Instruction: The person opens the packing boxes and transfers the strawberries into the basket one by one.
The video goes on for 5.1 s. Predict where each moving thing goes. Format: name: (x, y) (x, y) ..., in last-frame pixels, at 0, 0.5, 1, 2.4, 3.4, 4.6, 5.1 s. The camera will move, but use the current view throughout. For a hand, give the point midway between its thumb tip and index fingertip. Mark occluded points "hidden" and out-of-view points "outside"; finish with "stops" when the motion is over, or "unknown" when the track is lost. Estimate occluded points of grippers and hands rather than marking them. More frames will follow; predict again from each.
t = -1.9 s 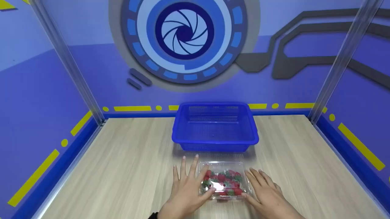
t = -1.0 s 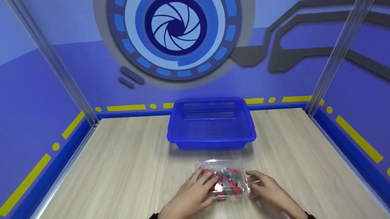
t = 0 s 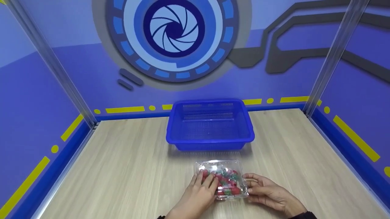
clear plastic clamshell box: (221, 180) (220, 180) (220, 180) (210, 180) (207, 180) stops
left hand: (218, 188) (218, 186) (219, 187) (184, 163) (172, 183) (176, 140) (177, 140)
right hand: (248, 185) (245, 188) (243, 189) (238, 166) (236, 156) (227, 167) (226, 182)

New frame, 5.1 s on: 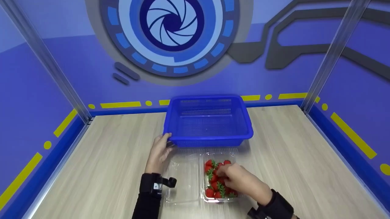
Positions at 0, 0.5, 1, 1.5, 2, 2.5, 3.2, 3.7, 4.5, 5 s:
red strawberry: hidden hidden hidden (223, 179) (223, 177) (225, 174) (226, 164) (231, 134) (236, 128) (236, 128)
right hand: (224, 179) (226, 181) (226, 182) (224, 181) (222, 179) (225, 176) (225, 167) (231, 138) (236, 131) (237, 131)

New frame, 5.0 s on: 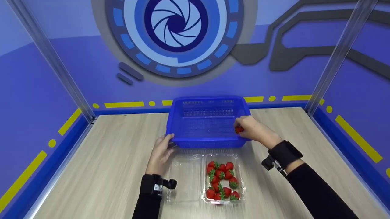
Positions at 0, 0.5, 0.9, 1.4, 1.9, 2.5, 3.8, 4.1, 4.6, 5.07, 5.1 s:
red strawberry: (226, 192) (226, 192) (226, 192) hidden hidden (221, 185) (221, 173) (226, 159) (228, 149) (229, 142) (229, 140)
right hand: (240, 133) (240, 133) (230, 144) (224, 188) (229, 197) (228, 195) (227, 182) (227, 164) (228, 153) (229, 146) (229, 144)

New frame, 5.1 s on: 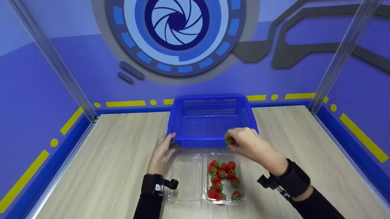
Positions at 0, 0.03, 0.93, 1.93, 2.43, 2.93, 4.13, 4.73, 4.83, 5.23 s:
red strawberry: (230, 141) (231, 139) (233, 110) (234, 113) (236, 113) (235, 131) stops
right hand: (231, 145) (230, 143) (234, 114) (236, 118) (237, 119) (235, 121) (223, 173) (221, 190) stops

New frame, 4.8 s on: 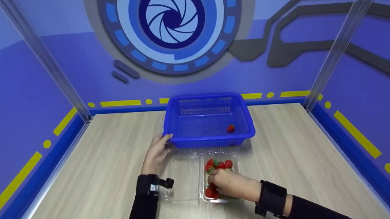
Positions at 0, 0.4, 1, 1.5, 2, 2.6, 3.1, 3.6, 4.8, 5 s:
red strawberry: hidden hidden (217, 181) (216, 180) (216, 180) (222, 166) (228, 154) (230, 152) (217, 128) (217, 124)
right hand: (218, 188) (219, 187) (225, 188) (224, 189) (224, 188) (224, 170) (229, 157) (230, 155) (217, 132) (217, 129)

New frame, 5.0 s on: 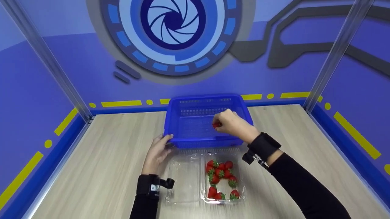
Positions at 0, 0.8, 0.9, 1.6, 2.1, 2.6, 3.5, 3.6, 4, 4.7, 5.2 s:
red strawberry: (217, 125) (221, 125) (221, 125) (224, 125) stops
right hand: (217, 130) (222, 129) (221, 129) (222, 129) (223, 143) (220, 177) (214, 196) (214, 197) (216, 197) stops

